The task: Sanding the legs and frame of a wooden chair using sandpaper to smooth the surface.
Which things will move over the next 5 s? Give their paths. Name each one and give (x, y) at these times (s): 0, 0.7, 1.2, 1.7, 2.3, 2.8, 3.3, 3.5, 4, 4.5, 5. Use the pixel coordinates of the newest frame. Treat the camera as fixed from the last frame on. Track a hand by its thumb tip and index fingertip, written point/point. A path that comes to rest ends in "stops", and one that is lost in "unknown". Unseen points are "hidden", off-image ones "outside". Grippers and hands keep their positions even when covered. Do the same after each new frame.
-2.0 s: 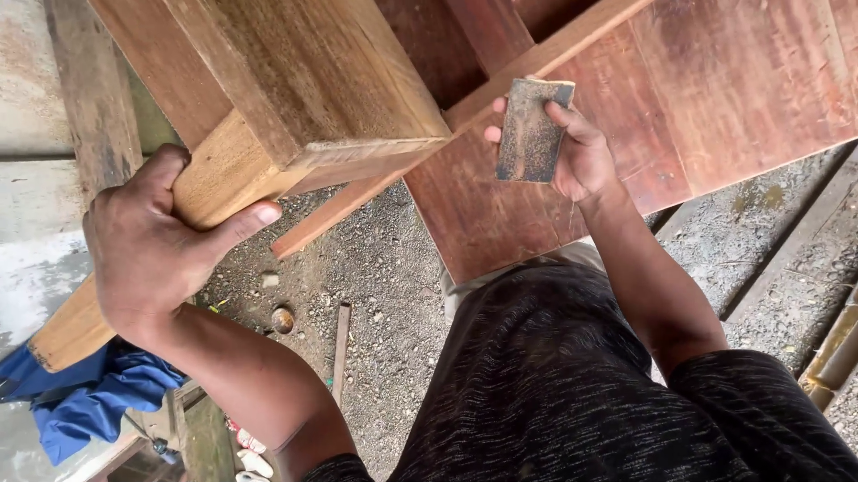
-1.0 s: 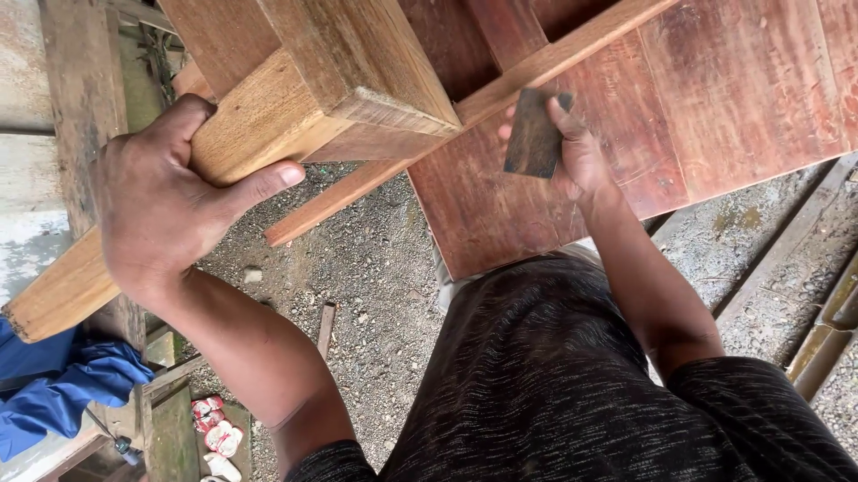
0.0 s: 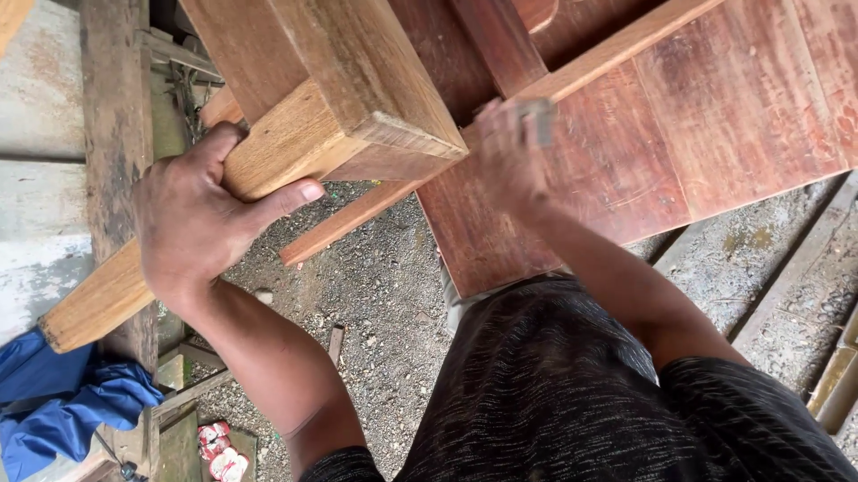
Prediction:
wooden chair: (369, 54) (370, 63) (370, 66) (367, 63) (370, 56) (372, 58) (377, 55) (372, 65) (380, 79) (381, 66) (388, 50)
folded gray sandpaper: (531, 123) (613, 65) (584, 80) (508, 125) (552, 93) (588, 75) (625, 53) (503, 122) (500, 111) (522, 124) (579, 115)
left hand: (316, 188)/(249, 175) (317, 188)/(245, 180) (319, 187)/(240, 177) (318, 186)/(241, 174) (318, 184)/(240, 176) (319, 182)/(245, 170) (316, 183)/(240, 175) (315, 185)/(236, 176) (318, 181)/(242, 167) (316, 184)/(238, 165) (311, 177)/(229, 176)
right hand: (471, 161)/(488, 108) (560, 92)/(565, 49) (542, 112)/(551, 59) (492, 165)/(467, 128) (542, 104)/(536, 79) (560, 63)/(580, 57) (576, 87)/(580, 39) (463, 176)/(464, 127) (466, 170)/(458, 124) (481, 189)/(483, 141) (586, 106)/(597, 94)

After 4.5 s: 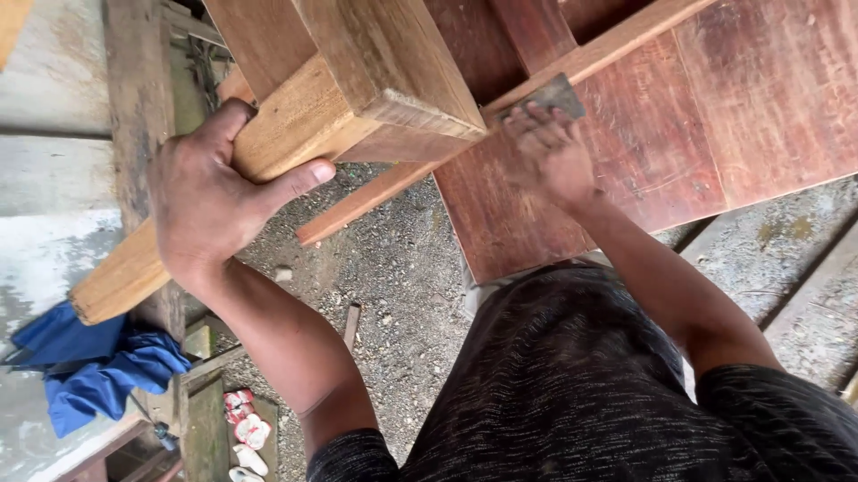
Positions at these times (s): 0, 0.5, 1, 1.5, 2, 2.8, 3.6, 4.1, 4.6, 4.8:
wooden chair: (399, 40) (407, 22) (419, 10) (420, 2) outside outside outside outside outside outside
folded gray sandpaper: (548, 103) (612, 93) (540, 99) (576, 86) (639, 47) (609, 55) (670, 10) (652, 12) outside outside
left hand: (330, 167)/(251, 146) (325, 159)/(242, 158) (328, 157)/(259, 148) (326, 168)/(250, 161) (326, 183)/(264, 167) (290, 195)/(249, 99) (202, 43)/(251, 112) (219, 62)/(235, 147) (215, 67)/(225, 145) (223, 67)/(234, 140)
right hand: (502, 172)/(506, 121) (620, 84)/(634, 70) (494, 155)/(496, 102) (517, 128)/(530, 78) (592, 87)/(597, 33) (553, 105)/(564, 43) (595, 76)/(618, 16) (636, 83)/(601, 28) (644, 44)/(634, 14) outside

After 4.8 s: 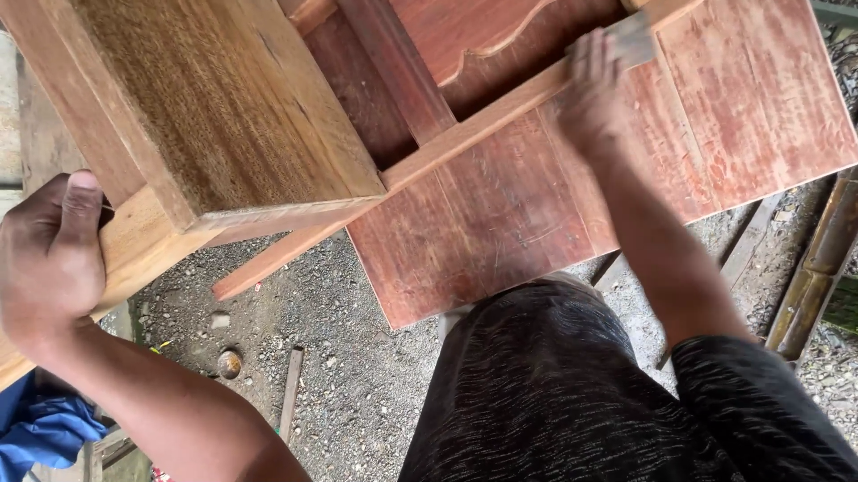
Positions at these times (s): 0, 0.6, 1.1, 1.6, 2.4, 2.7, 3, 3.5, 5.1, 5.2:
wooden chair: (279, 104) (287, 108) (285, 104) (293, 93) (299, 82) (295, 88) (292, 95) (294, 93) (280, 127) (283, 130)
folded gray sandpaper: (617, 47) (526, 108) (547, 99) (598, 66) (652, 26) outside (647, 32) (677, 14) (512, 88) (582, 67)
right hand: (584, 90)/(578, 37) (472, 166)/(483, 117) (514, 147)/(506, 105) (534, 117)/(559, 67) (612, 83)/(610, 28) (669, 27)/outside (595, 80)/(606, 32) (610, 69)/(630, 12) (515, 114)/(502, 98) (554, 114)/(540, 74)

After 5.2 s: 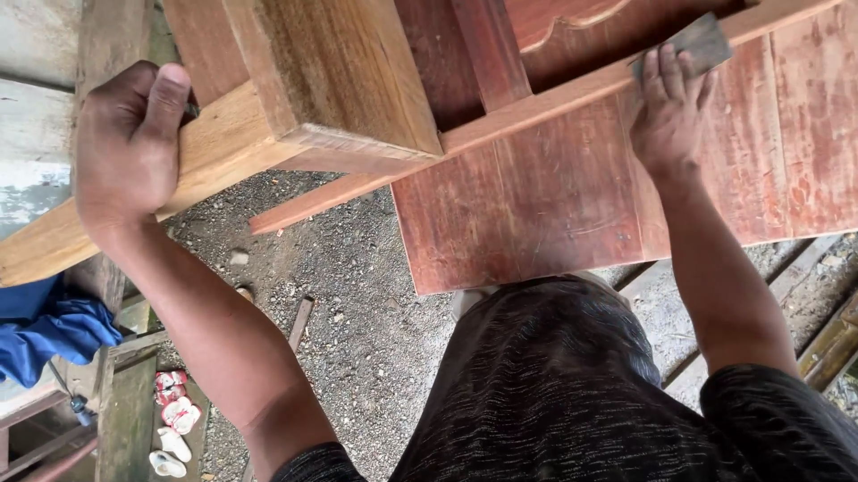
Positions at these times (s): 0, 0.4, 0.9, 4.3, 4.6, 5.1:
wooden chair: (369, 64) (369, 61) (376, 45) (372, 36) (365, 53) (359, 54)
folded gray sandpaper: (686, 51) (562, 99) (630, 83) (783, 40) (801, 57) (684, 131)
left hand: (175, 65)/(166, 132) (168, 73)/(176, 133) (159, 77)/(166, 128) (145, 69)/(140, 124) (134, 97)/(139, 129) (127, 98)/(132, 125)
right hand: (640, 99)/(636, 53) (541, 139)/(538, 95) (615, 112)/(625, 73) (799, 43)/(798, 49) (800, 92)/(818, 31) (627, 134)/(671, 97)

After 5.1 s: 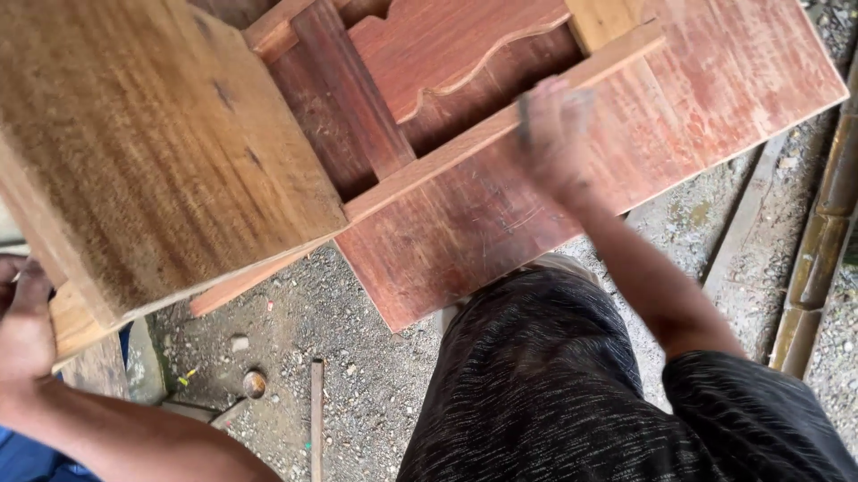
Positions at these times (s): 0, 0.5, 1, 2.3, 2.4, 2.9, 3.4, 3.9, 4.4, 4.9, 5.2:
wooden chair: (248, 141) (250, 129) (252, 137) (233, 144) (233, 145) (228, 148) (226, 150) (221, 160) (204, 169) (222, 163) (242, 139)
folded gray sandpaper: (556, 114) (614, 64) (604, 80) (584, 86) (489, 143) (573, 95) (601, 83) (434, 167) (483, 139) (601, 87) (505, 124)
left hand: (36, 257)/(49, 278) (25, 254)/(35, 271) (35, 263)/(55, 269) outside/(23, 302) outside/(25, 300) outside/(23, 311) outside/(18, 314) outside/(10, 323) outside/(18, 311) outside/(14, 324) outside/(11, 295)
right hand: (511, 132)/(533, 89) (576, 86)/(604, 32) (557, 97)/(589, 46) (525, 101)/(571, 52) (455, 176)/(468, 119) (529, 136)/(540, 73) (551, 112)/(552, 71) (427, 205)/(408, 179) (471, 183)/(448, 134) (562, 104)/(565, 68) (484, 162)/(476, 129)

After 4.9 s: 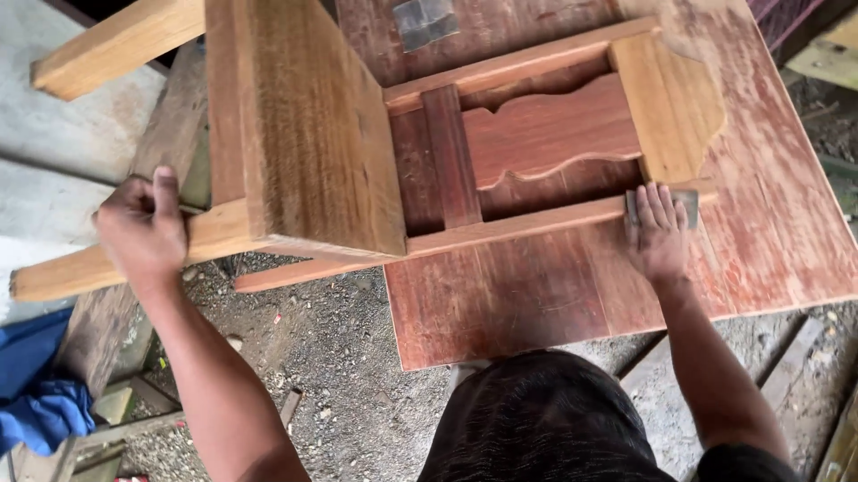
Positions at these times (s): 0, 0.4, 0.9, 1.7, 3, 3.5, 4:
folded gray sandpaper: (662, 209) (573, 215) (666, 204) (684, 190) (661, 169) (694, 156) (670, 158)
left hand: (163, 166)/(171, 219) (158, 167)/(169, 200) (155, 167)/(163, 208) (153, 171)/(170, 209) (158, 169)/(174, 210) (148, 176)/(160, 209) (148, 173)/(158, 208)
right hand: (626, 212)/(636, 186) (546, 239)/(547, 211) (643, 206)/(643, 204) (636, 194)/(655, 167) (637, 186)/(632, 163) (658, 177)/(658, 153) (640, 179)/(649, 149)

